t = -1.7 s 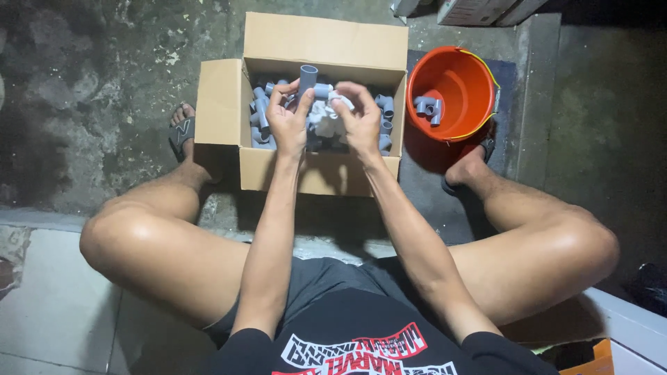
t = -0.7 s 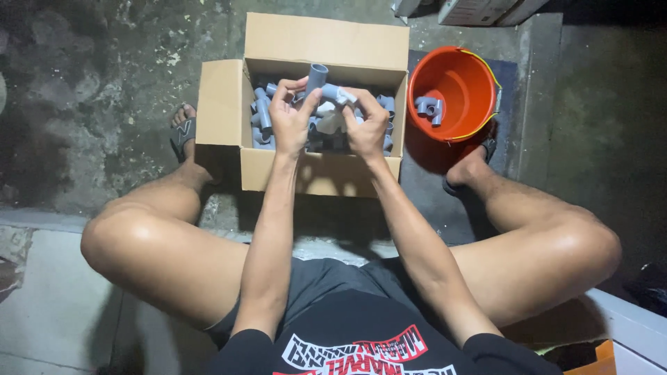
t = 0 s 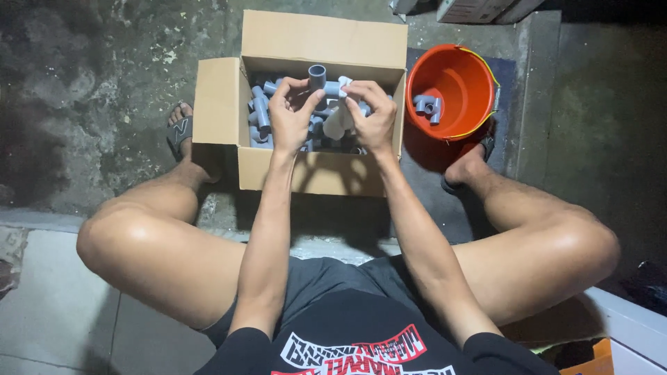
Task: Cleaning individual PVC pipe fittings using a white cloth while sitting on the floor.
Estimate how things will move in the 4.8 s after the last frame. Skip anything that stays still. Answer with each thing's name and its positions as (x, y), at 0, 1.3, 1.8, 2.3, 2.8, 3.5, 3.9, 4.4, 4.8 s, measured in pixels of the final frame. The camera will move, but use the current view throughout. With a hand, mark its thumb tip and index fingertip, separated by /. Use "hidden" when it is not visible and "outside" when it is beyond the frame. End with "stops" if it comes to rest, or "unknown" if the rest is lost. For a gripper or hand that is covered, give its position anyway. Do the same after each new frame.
gray PVC tee fitting: (321, 85) (315, 84) (316, 95) (311, 97) (315, 97) (304, 94) (310, 85) (310, 83) (309, 89)
white cloth: (340, 111) (335, 112) (338, 99) (337, 108) (343, 124) (327, 119) (333, 115) (332, 117) (329, 111)
left hand: (321, 94)/(313, 83) (311, 96)/(305, 73) (321, 105)/(308, 86) (317, 104)/(303, 92) (324, 110)/(316, 92) (311, 98)/(300, 89) (315, 94)/(301, 75) (317, 96)/(288, 79) (316, 97)/(288, 72)
right hand: (343, 99)/(341, 91) (348, 95)/(344, 83) (333, 98)/(336, 79) (334, 103)/(329, 98) (339, 104)/(342, 96) (324, 106)/(321, 95) (335, 97)/(339, 84) (334, 98)/(331, 87) (330, 107)/(341, 92)

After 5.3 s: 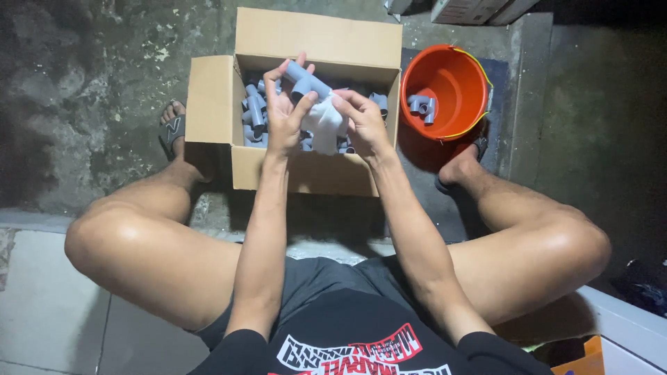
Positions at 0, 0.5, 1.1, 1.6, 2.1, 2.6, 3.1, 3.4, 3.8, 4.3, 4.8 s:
gray PVC tee fitting: (306, 81) (313, 80) (319, 82) (437, 74) (432, 89) (425, 110) stops
white cloth: (325, 122) (332, 121) (319, 125) (316, 129) (299, 127) (304, 119) (280, 97) (309, 130) (302, 101) (322, 94) (308, 110)
gray PVC tee fitting: (379, 103) (379, 103) (379, 103) (379, 103) (379, 103) (375, 100) (371, 98) (365, 87) (356, 61) (326, 66) (319, 85)
left hand: (317, 100)/(289, 65) (313, 99)/(292, 61) (319, 100)/(305, 85) (301, 127)/(303, 116) (275, 106)/(276, 96) (284, 116)/(286, 111) (246, 87)/(247, 81) (306, 111)/(310, 122) (291, 96)/(294, 82) (310, 112)/(318, 93) (311, 104)/(309, 73)
right hand: (339, 100)/(333, 91) (337, 104)/(335, 94) (320, 104)/(326, 101) (437, 85)/(442, 82) (435, 92)/(442, 82) (377, 107)/(378, 92) (372, 110)/(376, 98) (369, 89)/(375, 74) (368, 72)/(372, 51) (341, 93)/(340, 60) (335, 110)/(331, 86)

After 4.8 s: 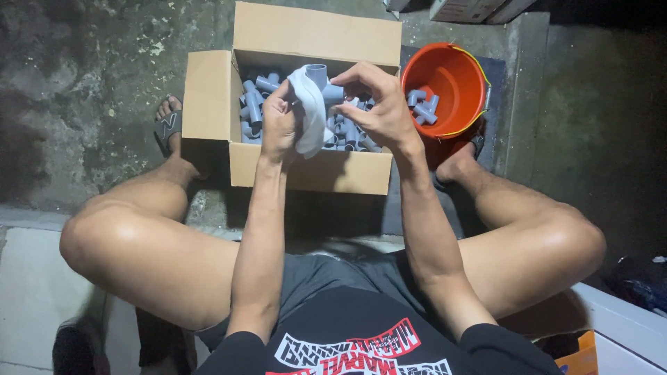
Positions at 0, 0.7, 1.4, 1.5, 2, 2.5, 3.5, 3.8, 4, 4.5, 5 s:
white cloth: (308, 110) (316, 111) (303, 108) (306, 106) (300, 107) (332, 122) (345, 95) (349, 87) (323, 84) (347, 85) (337, 74)
gray PVC tee fitting: (323, 87) (329, 98) (324, 107) (326, 102) (339, 78) (328, 81) (291, 74) (309, 78) (302, 77) (304, 79) (317, 75)
left hand: (311, 105)/(310, 73) (310, 109)/(308, 79) (311, 96)/(301, 75) (309, 99)/(304, 74) (297, 98)/(295, 80) (330, 103)/(321, 97) (305, 85)/(282, 64) (310, 88)/(300, 75) (303, 86)/(290, 79) (311, 89)/(296, 89) (316, 97)/(303, 83)
right hand: (336, 112)/(332, 87) (335, 117)/(333, 92) (328, 117)/(325, 100) (327, 114)/(326, 94) (345, 100)/(353, 69) (333, 102)/(337, 76) (354, 78)/(363, 61) (333, 104)/(330, 75) (325, 103)/(311, 90) (327, 93)/(311, 80) (328, 101)/(323, 79)

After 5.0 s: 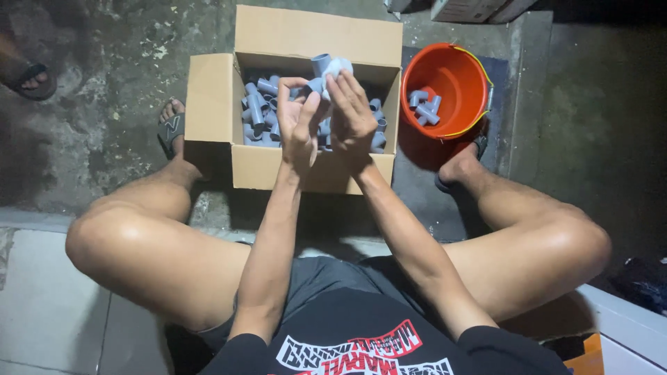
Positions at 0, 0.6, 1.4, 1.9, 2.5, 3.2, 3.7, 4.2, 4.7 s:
white cloth: (338, 75) (337, 74) (358, 79) (354, 79) (343, 81) (349, 100) (342, 92) (344, 141) (338, 144)
gray PVC tee fitting: (318, 76) (318, 73) (335, 79) (332, 82) (327, 83) (323, 89) (330, 92) (325, 99) (326, 113)
left hand: (317, 98)/(304, 84) (320, 101)/(312, 69) (339, 107)/(323, 70) (335, 110)/(322, 70) (327, 110)/(318, 73) (298, 91)/(315, 79) (326, 108)/(314, 78) (326, 111)/(308, 82) (331, 131)/(312, 107)
right hand: (330, 102)/(324, 80) (325, 100)/(325, 80) (360, 103)/(361, 67) (352, 98)/(358, 64) (336, 99)/(347, 66) (362, 98)/(363, 68) (354, 91)/(347, 67) (359, 138)/(351, 113) (358, 138)/(342, 118)

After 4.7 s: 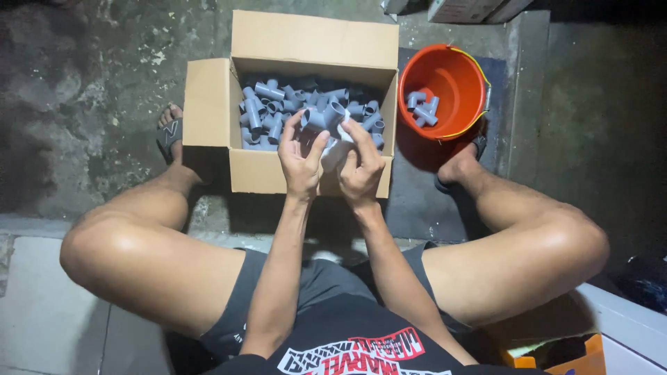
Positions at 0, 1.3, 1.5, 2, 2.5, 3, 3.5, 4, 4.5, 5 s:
white cloth: (336, 148) (334, 160) (331, 152) (345, 166) (341, 158) (353, 161) (355, 142) (349, 142) (354, 178) (345, 137)
gray PVC tee fitting: (324, 117) (325, 114) (331, 113) (338, 149) (337, 113) (343, 141) (339, 116) (340, 125) (342, 148) (318, 112)
left hand: (330, 135)/(309, 110) (317, 132)/(316, 117) (322, 131)/(321, 115) (330, 159)/(332, 139) (331, 134)/(331, 117) (339, 154)/(338, 134) (343, 135)/(327, 118) (332, 136)/(334, 120) (340, 158)/(338, 134) (326, 126)/(311, 117)
right hand: (356, 142)/(339, 122) (346, 140)/(341, 121) (344, 152)/(342, 124) (356, 143)/(336, 132) (348, 142)/(353, 126) (367, 136)/(351, 123) (377, 129)/(360, 116) (352, 147)/(356, 110) (371, 148)/(354, 132) (356, 142)/(351, 120)

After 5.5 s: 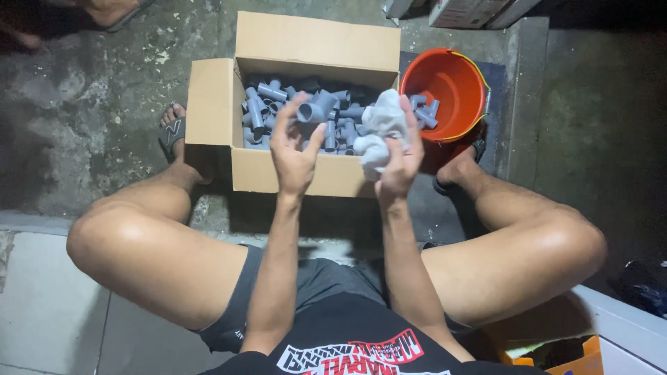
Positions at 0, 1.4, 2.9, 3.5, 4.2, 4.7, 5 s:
white cloth: (381, 131) (331, 150) (358, 136) (344, 135) (349, 115) (355, 116) (346, 118)
gray PVC tee fitting: (316, 108) (311, 105) (333, 111) (332, 112) (326, 109) (322, 107) (317, 103)
left hand: (328, 129)/(306, 95) (309, 119)/(302, 101) (330, 125)/(317, 100) (323, 124)/(321, 106) (321, 126)/(314, 98) (325, 123)/(320, 108) (320, 122)/(311, 98)
right hand: (389, 142)/(407, 98) (348, 163)/(332, 124) (357, 119)/(362, 103) (352, 127)/(347, 118) (356, 121)/(352, 99) (357, 121)/(353, 102) (356, 122)/(347, 103)

